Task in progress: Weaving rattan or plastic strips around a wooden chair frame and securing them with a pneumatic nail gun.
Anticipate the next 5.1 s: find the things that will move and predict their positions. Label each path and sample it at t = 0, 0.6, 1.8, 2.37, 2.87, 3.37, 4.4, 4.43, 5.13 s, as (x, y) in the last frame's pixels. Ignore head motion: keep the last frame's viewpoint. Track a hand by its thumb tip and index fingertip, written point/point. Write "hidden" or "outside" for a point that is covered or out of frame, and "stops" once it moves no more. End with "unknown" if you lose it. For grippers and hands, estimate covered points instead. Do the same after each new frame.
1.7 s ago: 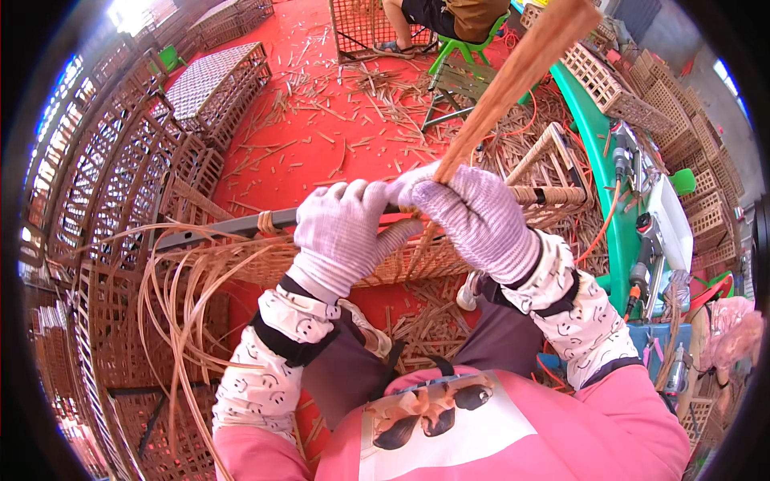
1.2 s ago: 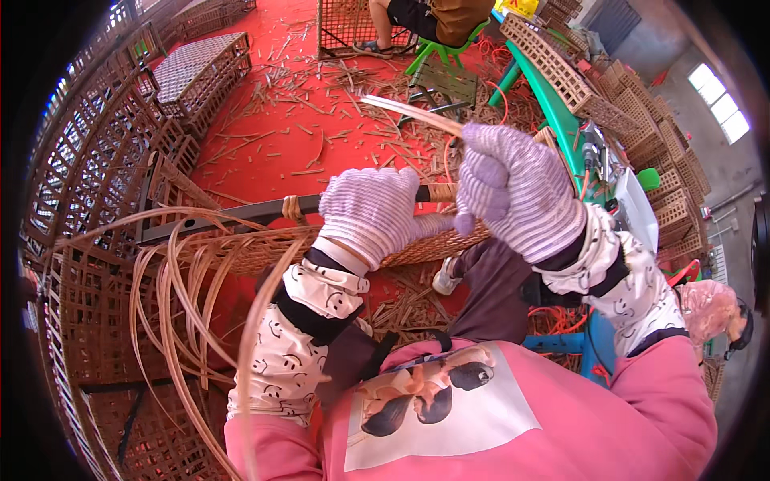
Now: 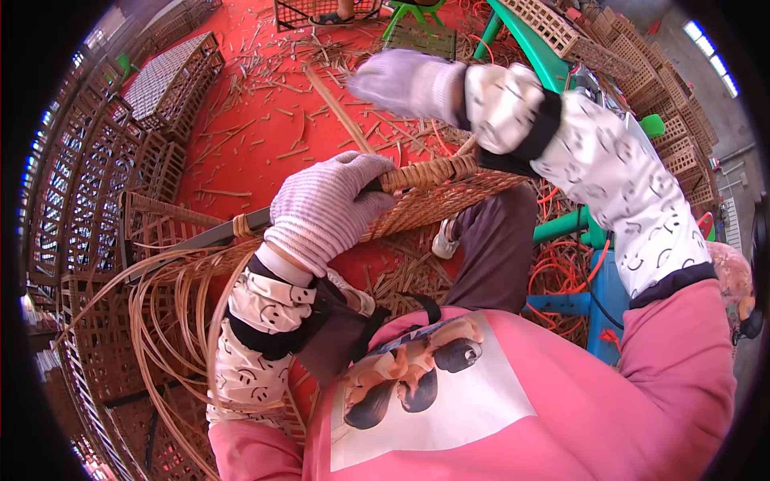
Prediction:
woven rattan chair frame: (391, 210) (358, 229) (358, 233) (357, 215) (321, 223) (340, 230) (298, 241) (297, 242) (348, 237)
tan rattan wrapping strip: (340, 114) (383, 169) (383, 180) (336, 160) (361, 224) (356, 165) (338, 186) (337, 187) (343, 208)
left hand: (383, 203)/(380, 167) (383, 181)/(376, 156) (380, 130)/(370, 116) (359, 215)/(344, 199) (397, 245)/(366, 258) (366, 141)/(329, 144) (355, 236)/(332, 219) (360, 241)/(333, 223) (335, 218)/(295, 158)
right hand: (359, 96)/(361, 85) (387, 186)/(379, 158) (387, 203)/(382, 156) (375, 207)/(362, 173) (375, 203)/(365, 166) (367, 208)/(365, 176) (360, 218)/(366, 189) (360, 218)/(365, 189) (344, 219)/(371, 186)

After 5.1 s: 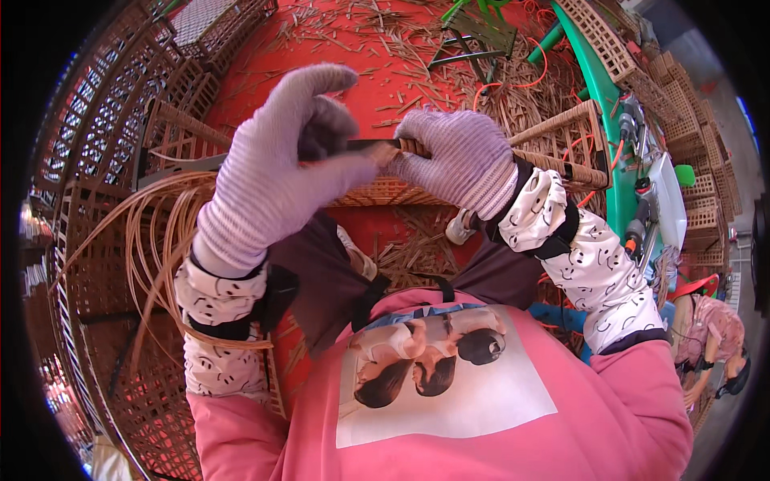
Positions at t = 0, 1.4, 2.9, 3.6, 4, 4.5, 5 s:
woven rattan chair frame: (379, 186) (550, 164) (520, 189) (506, 179) (556, 177) (560, 189) (523, 183)
gray pneumatic nail gun: (640, 214) (640, 214) (639, 211) (670, 214) (663, 247) (645, 231) (645, 231)
pink-handled cutters: hidden hidden hidden hidden (633, 337) (636, 320) (680, 245)
tan rattan wrapping strip: (385, 153) (508, 100) (534, 150) (534, 133) (519, 162) (505, 187) (535, 167)
left hand: (380, 155)/(352, 89) (514, 112)/(502, 117) (539, 174)/(525, 172) (535, 147)/(521, 148) (508, 177)/(529, 156) (490, 178)/(531, 147) (543, 144)/(540, 144)
right hand: (381, 166)/(414, 142) (653, 186)/(660, 189) (637, 285)/(631, 255) (658, 260)/(654, 246) (648, 248)/(651, 246) (627, 326)/(651, 324) (666, 255)/(681, 231)

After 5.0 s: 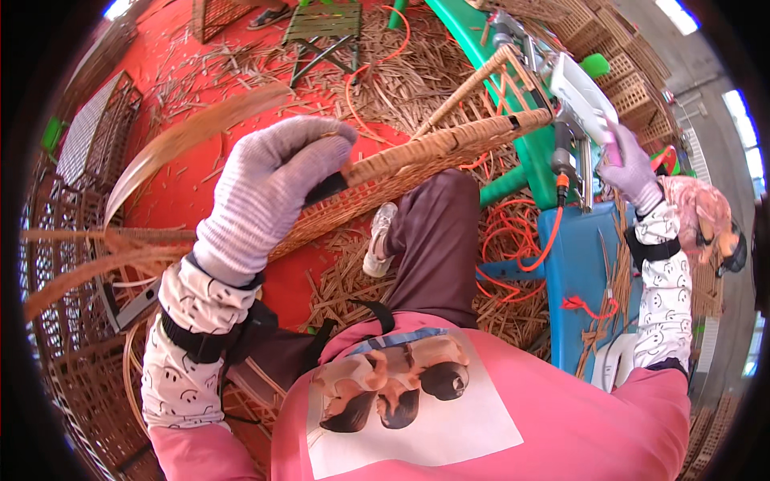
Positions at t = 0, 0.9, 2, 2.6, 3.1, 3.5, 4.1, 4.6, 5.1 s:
woven rattan chair frame: (343, 198) (307, 218) (306, 195) (293, 180) (315, 206) (238, 234) (357, 178) (316, 190) (315, 217)
pink-handled cutters: (611, 144) (456, 107) (626, 268) hidden hidden hidden hidden hidden hidden
tan rattan wrapping strip: hidden hidden (322, 79) (315, 86) (286, 56) (228, 76) outside (333, 91) (248, 40)
left hand: (340, 143)/(348, 139) (311, 121)/(322, 110) (290, 61)/outside (296, 117)/(263, 90) (358, 171)/(305, 135) (384, 183)/(327, 152) (371, 161)/(323, 152) (356, 145)/(298, 128) (379, 178)/(320, 147)
right hand: (601, 161)/(607, 126) (482, 146)/(467, 93) (298, 70)/(303, 86) outside/(292, 26) (338, 49)/(376, 97) (269, 79)/(357, 142) outside/(336, 16) outside/(395, 13) (307, 17)/(385, 79)

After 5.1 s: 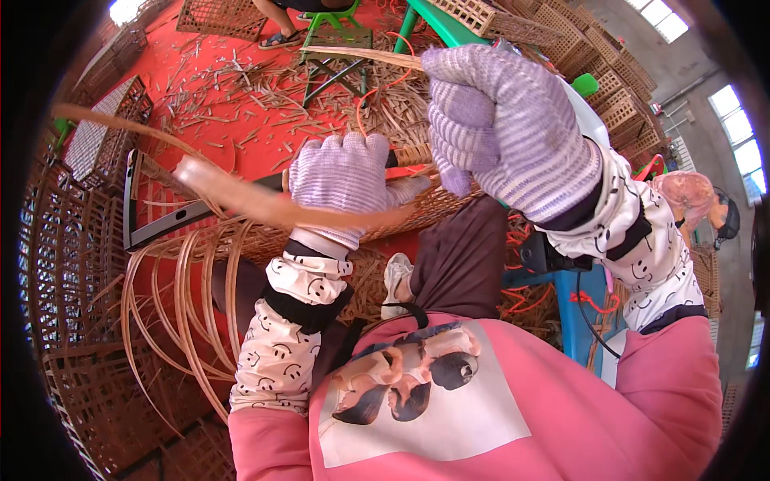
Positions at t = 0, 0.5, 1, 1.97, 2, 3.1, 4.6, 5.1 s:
woven rattan chair frame: (367, 216) (412, 198) (399, 198) (329, 207) (330, 208) (363, 201) (359, 209) (331, 224)
tan rattan wrapping strip: (385, 58) (344, 34) (398, 164) (399, 161) (399, 162) (378, 143) (371, 163) (383, 204)
left hand: (425, 185)/(373, 157) (401, 188)/(403, 128) (381, 183)/(393, 152) (383, 229)/(376, 224) (383, 230)/(376, 226) (376, 114)/(366, 102) (357, 150)/(349, 146) (395, 210)/(405, 249)
right hand: (426, 53)/(486, 110) (343, 23)/(360, 47) (383, 126)/(389, 110) (399, 180)/(390, 157) (400, 180)/(390, 157) (386, 187)/(381, 149) (386, 194)/(380, 169) (386, 197)/(375, 172)

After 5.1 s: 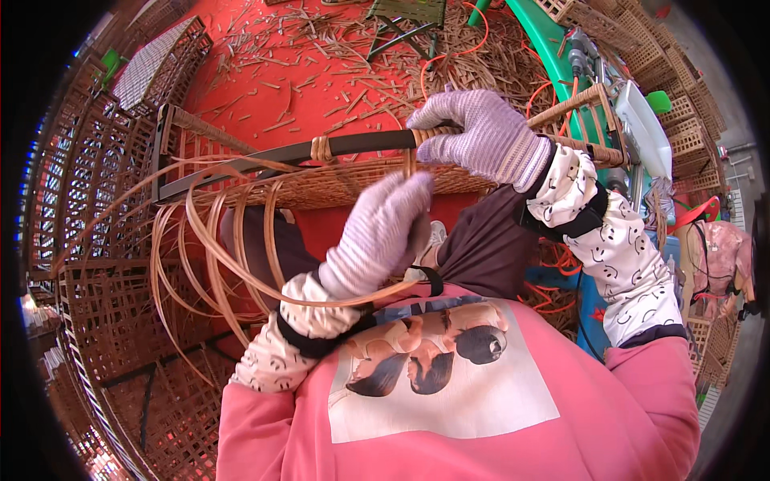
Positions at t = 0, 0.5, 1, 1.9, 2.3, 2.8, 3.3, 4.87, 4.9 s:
woven rattan chair frame: (355, 174) (383, 174) (365, 183) (451, 167) (446, 172) (420, 179) (426, 183) (454, 164) (451, 164)
gray pneumatic nail gun: (618, 178) (618, 178) (618, 178) (618, 178) (624, 183) (680, 140) (595, 194) (628, 161) (628, 161)
tan rattan wrapping strip: (410, 162) (420, 150) (423, 164) (416, 136) (418, 135) (431, 133) (448, 172) (418, 164) (419, 164)
left hand: (420, 171)/(423, 214) (394, 187)/(370, 183) (421, 173)/(418, 210) (427, 160)/(421, 163) (444, 164)/(433, 166) (447, 157)/(435, 157) (449, 165)/(429, 163) (404, 222)/(413, 182) (398, 222)/(411, 183)
right hand: (416, 156)/(411, 129) (398, 167)/(421, 144) (406, 187)/(426, 152) (629, 104)/(632, 99) (627, 198)/(629, 186) (673, 185)/(671, 175) (610, 283)/(592, 262) (626, 169)/(628, 172) (630, 163)/(626, 169)

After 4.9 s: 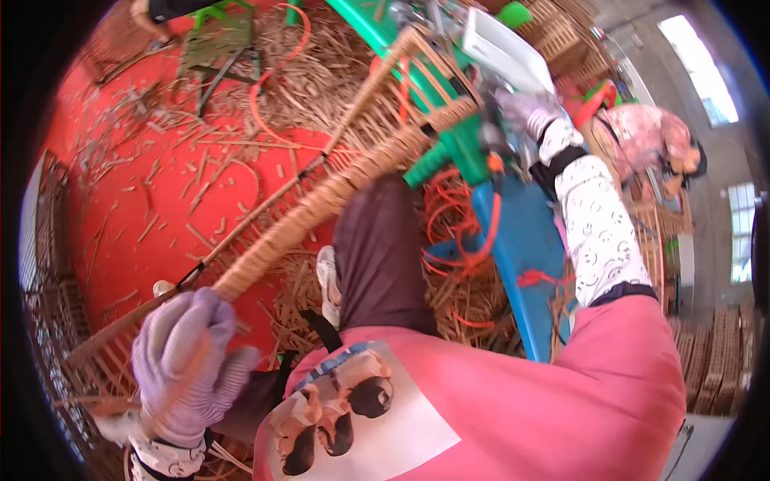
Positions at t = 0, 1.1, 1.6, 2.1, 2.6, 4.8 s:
woven rattan chair frame: (271, 234) (229, 303) (224, 311) (186, 316) (172, 290) (264, 257)
pink-handled cutters: hidden (381, 162) (307, 206) (534, 150) hidden hidden
tan rattan wrapping strip: (219, 291) (221, 311) (219, 301) hidden hidden hidden
left hand: (238, 353)/(219, 322) (204, 298)/(211, 288) (199, 283)/(210, 278) (106, 294)/(114, 281) (114, 292)/(106, 276) unknown
right hand: (498, 98)/(497, 104) (398, 219)/(357, 149) (339, 259)/(279, 191) (506, 165)/(523, 145) (472, 138)/(474, 97) (298, 260)/(287, 266)

